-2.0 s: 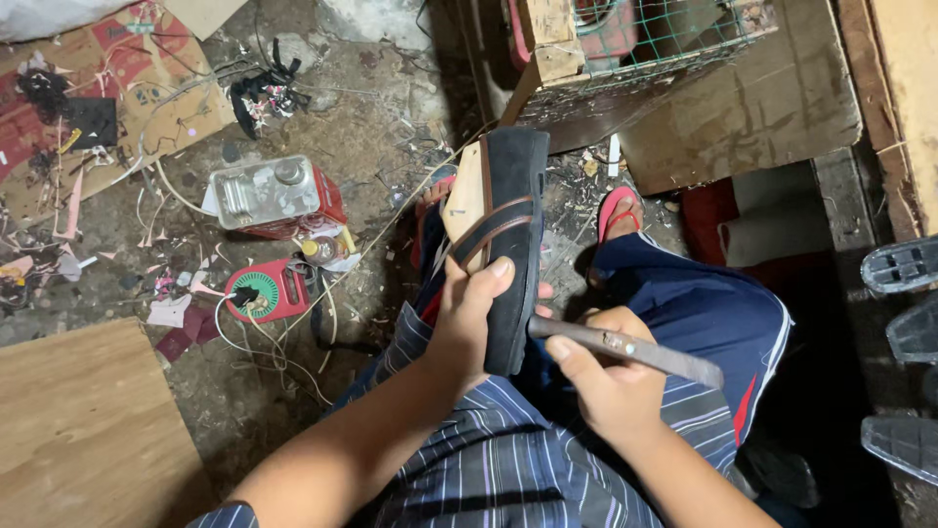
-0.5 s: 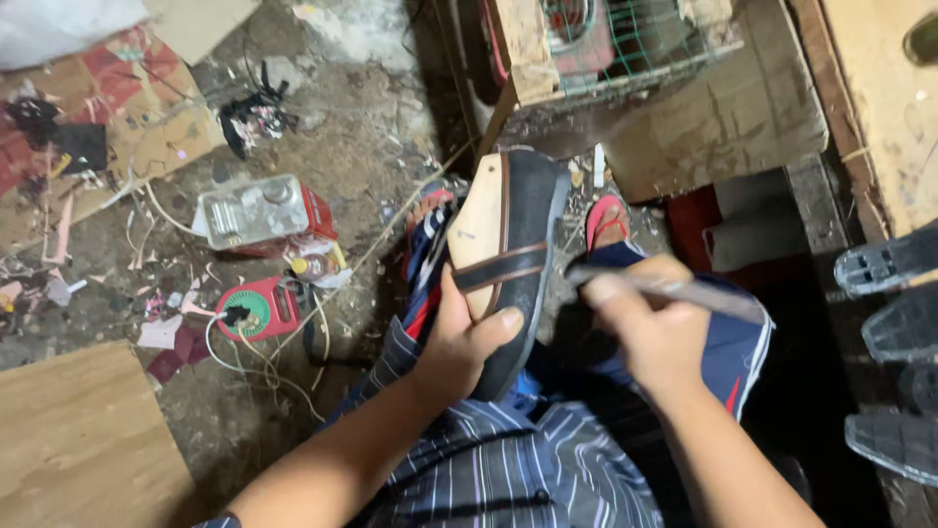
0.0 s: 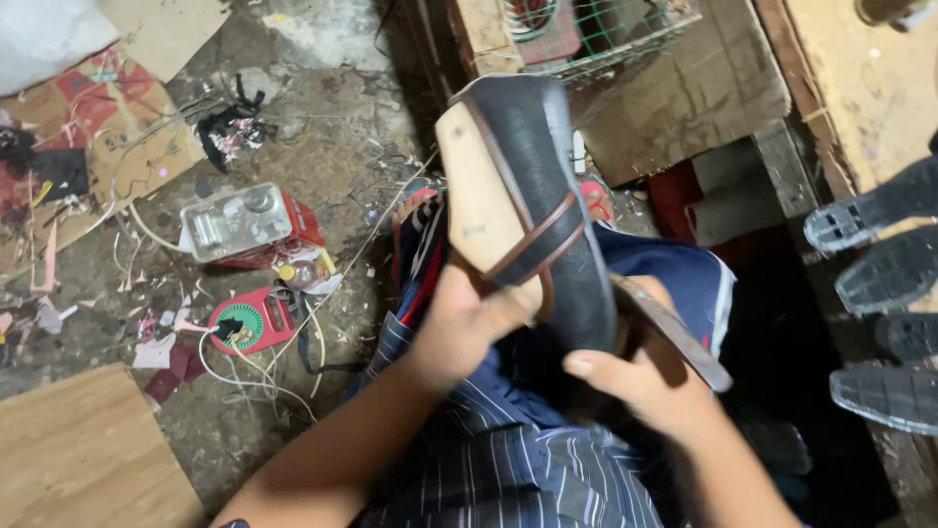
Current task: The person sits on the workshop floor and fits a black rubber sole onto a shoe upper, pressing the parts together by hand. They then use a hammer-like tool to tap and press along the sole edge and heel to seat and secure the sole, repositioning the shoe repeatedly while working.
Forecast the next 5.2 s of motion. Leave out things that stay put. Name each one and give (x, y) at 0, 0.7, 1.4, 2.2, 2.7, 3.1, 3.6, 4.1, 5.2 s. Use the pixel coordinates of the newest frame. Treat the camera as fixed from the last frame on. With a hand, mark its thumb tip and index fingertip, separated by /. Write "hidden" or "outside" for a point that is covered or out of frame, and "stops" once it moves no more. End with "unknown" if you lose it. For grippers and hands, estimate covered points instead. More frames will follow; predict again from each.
black strap shoe on wooden last: (528, 220) (559, 299) (548, 286) (546, 286) (528, 286) (483, 293) (487, 301) (477, 289) (503, 318)
cobbler's hammer with wooden handle: (663, 326) (753, 371) (693, 347) (645, 261) (680, 217) (606, 278) (577, 233) (583, 267) (590, 325)
left hand: (515, 279)/(487, 193) (525, 214)/(522, 223) (520, 202)/(516, 213) (528, 195)/(519, 213) (532, 207)/(516, 224) (518, 220)/(489, 222) (527, 220)/(489, 228) (517, 195)/(487, 222) (510, 210)/(513, 237)
right hand: (575, 362)/(602, 292) (695, 381)/(714, 373) (621, 351)/(653, 347) (583, 290)/(620, 277) (551, 284)/(566, 241) (556, 316)/(580, 308) (529, 292)/(543, 278) (535, 292)/(548, 294) (532, 302)/(570, 302)

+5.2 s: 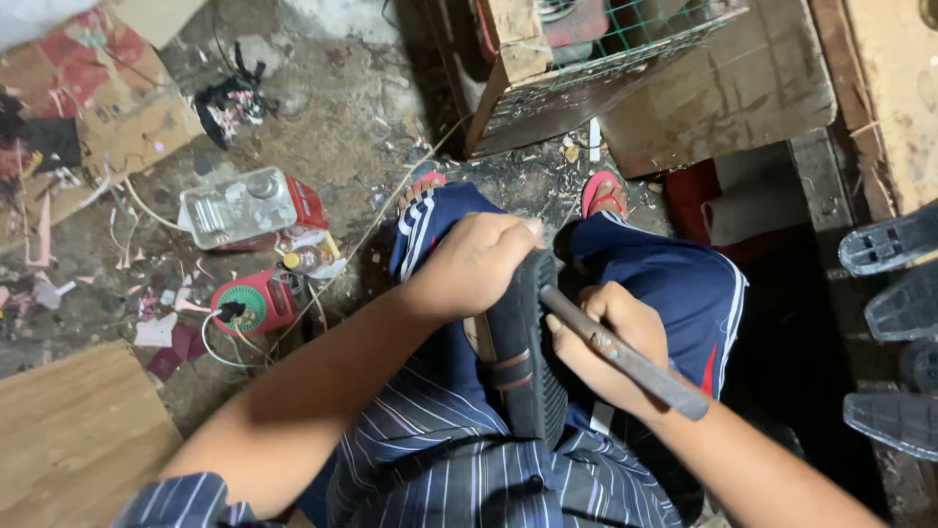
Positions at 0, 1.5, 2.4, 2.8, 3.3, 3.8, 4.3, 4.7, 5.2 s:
black strap shoe on wooden last: (522, 334) (656, 279) (626, 240) (578, 321) (591, 279) (589, 276) (594, 282) (616, 290) (620, 292)
cobbler's hammer with wooden handle: (613, 348) (669, 445) (624, 377) (684, 432) (676, 297) (636, 301) (877, 370) (671, 325) (742, 351)
left hand: (534, 224)/(534, 248) (614, 301)/(618, 269) (586, 260)/(598, 238) (564, 344)/(565, 287) (541, 259)/(534, 221) (535, 260)/(521, 233) (528, 264)/(520, 238) (590, 302)/(614, 243) (609, 287)/(647, 253)
right hand: (552, 320)/(592, 322) (600, 412)/(646, 425) (562, 360)/(610, 376) (628, 440)/(628, 437) (656, 350)/(668, 339) (627, 374)/(654, 350) (753, 446)/(759, 411) (651, 379)/(674, 361) (729, 389)/(735, 388)

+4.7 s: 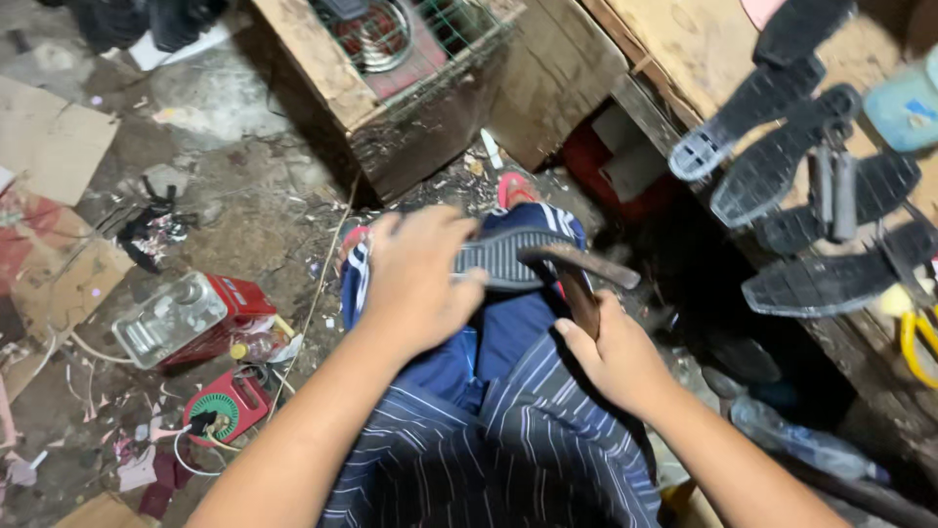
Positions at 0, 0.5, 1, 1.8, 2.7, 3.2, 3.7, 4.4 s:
black strap shoe on wooden last: (484, 261) (502, 263) (495, 265) (474, 255) (457, 343) (445, 333) (454, 335) (445, 334)
cobbler's hammer with wooden handle: (576, 279) (626, 276) (625, 282) (535, 293) (557, 302) (537, 282) (511, 239) (616, 298)
left hand: (470, 279)/(461, 221) (490, 262)/(510, 222) (481, 281)/(498, 214) (434, 299)/(418, 244) (442, 265)/(442, 274) (421, 245)/(435, 269) (424, 244)/(436, 273) (430, 255)/(431, 279)
right hand: (575, 333)/(593, 310) (627, 313)/(634, 310) (614, 350)/(626, 340) (527, 367)/(539, 335) (519, 335)/(536, 328) (502, 307)/(519, 308) (460, 266)/(483, 264) (565, 333)/(565, 277)

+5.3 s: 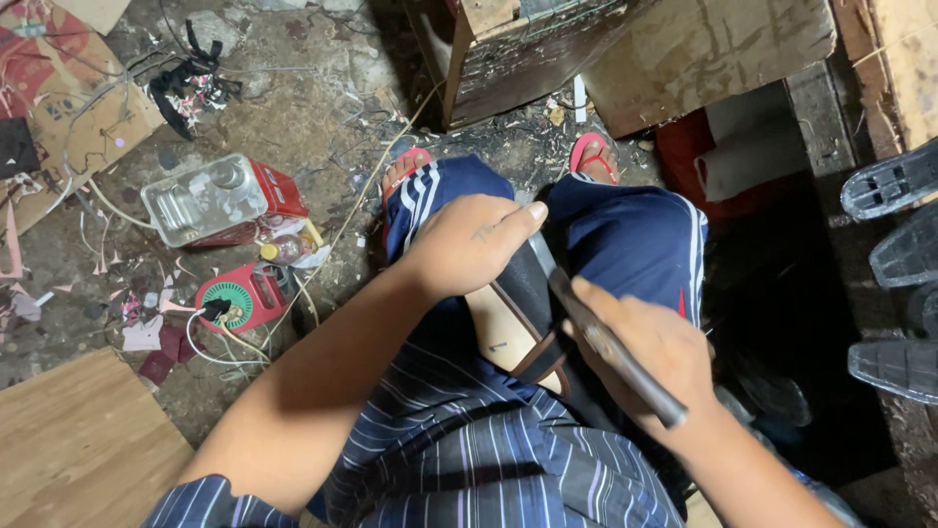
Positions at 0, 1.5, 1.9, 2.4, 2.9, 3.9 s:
black strap shoe on wooden last: (520, 311) (632, 422) (598, 406) (583, 369) (556, 361) (513, 337)
cobbler's hammer with wooden handle: (608, 346) (717, 338) (809, 522) (728, 513) (704, 375) (595, 267)
left hand: (537, 211)/(518, 246) (669, 487)/(646, 353) (593, 452)/(638, 350) (576, 402)/(628, 317) (600, 389)/(616, 310) (539, 241)/(547, 218)
right hand: (570, 324)/(577, 278) (660, 348)/(708, 259) (721, 484)/(759, 390) (636, 440)/(656, 385) (634, 359)/(669, 269) (551, 244)/(567, 206)

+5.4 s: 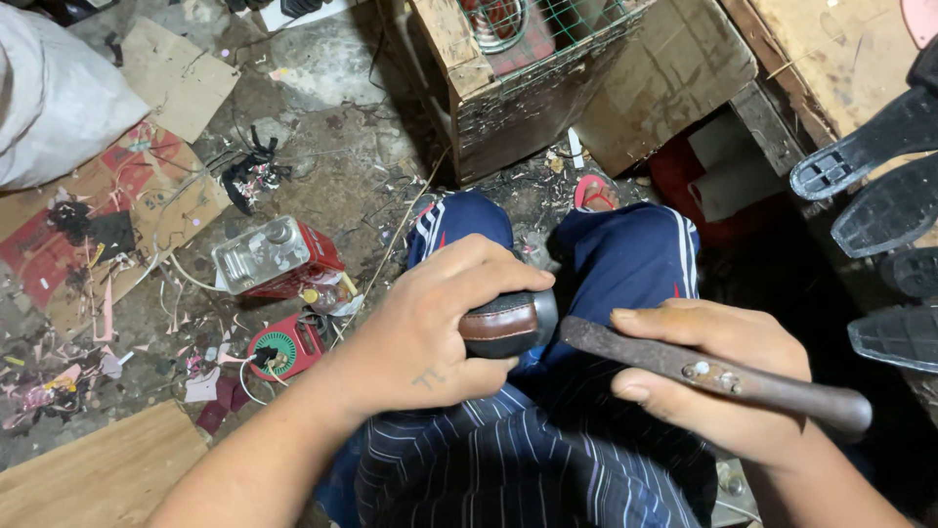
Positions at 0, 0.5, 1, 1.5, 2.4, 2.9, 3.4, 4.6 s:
black strap shoe on wooden last: (506, 323) (504, 322) (489, 297) (492, 304) (506, 325) (499, 331) (513, 336) (463, 243)
cobbler's hammer with wooden handle: (703, 374) (677, 377) (657, 360) (617, 369) (629, 382) (673, 406) (690, 376) (585, 353)
left hand: (502, 363)/(544, 277) (508, 364)/(541, 285) (520, 328)/(523, 255) (515, 326)/(518, 250) (527, 347)/(533, 265) (521, 354)/(542, 299) (524, 361)/(552, 304) (440, 260)/(495, 249)
right hand: (630, 386)/(631, 317) (591, 375)/(594, 315) (565, 356)/(571, 295) (547, 337)/(572, 282) (562, 358)/(575, 298) (580, 382)/(584, 329) (604, 379)/(596, 323) (531, 357)/(528, 319)

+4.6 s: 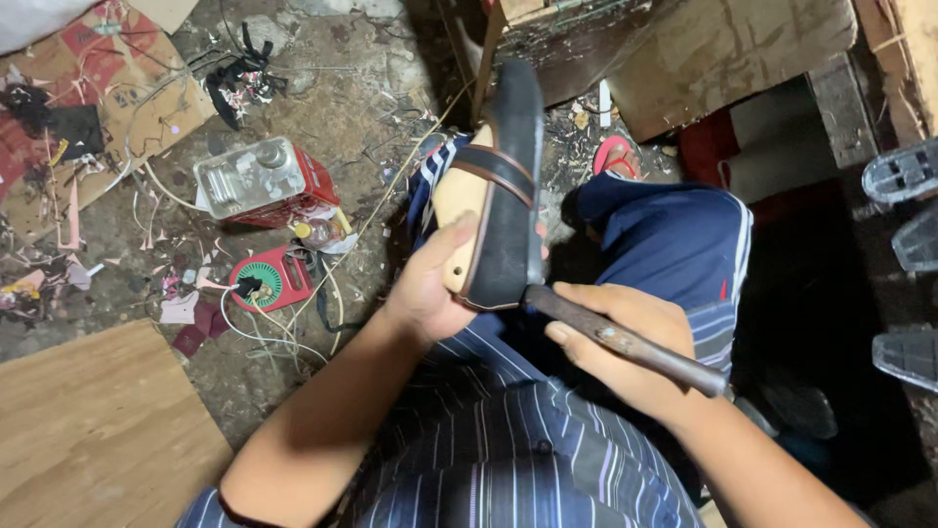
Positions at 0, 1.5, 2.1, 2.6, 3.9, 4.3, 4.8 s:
black strap shoe on wooden last: (495, 198) (492, 184) (497, 179) (474, 253) (475, 231) (472, 224) (477, 221)
cobbler's hammer with wooden handle: (619, 339) (597, 303) (609, 234) (600, 289) (546, 251) (576, 267) (577, 263)
left hand: (468, 214)/(529, 209) (465, 222)/(518, 205) (481, 229)/(509, 202) (436, 176)/(437, 154) (476, 158)/(384, 121) (483, 154)/(390, 106) (495, 158)/(395, 101)
right hand: (557, 335)/(560, 294) (554, 303)/(587, 245) (577, 210)/(568, 200) (561, 293)/(560, 247) (515, 240)/(534, 214) (536, 278)/(546, 236) (535, 269)/(540, 232)

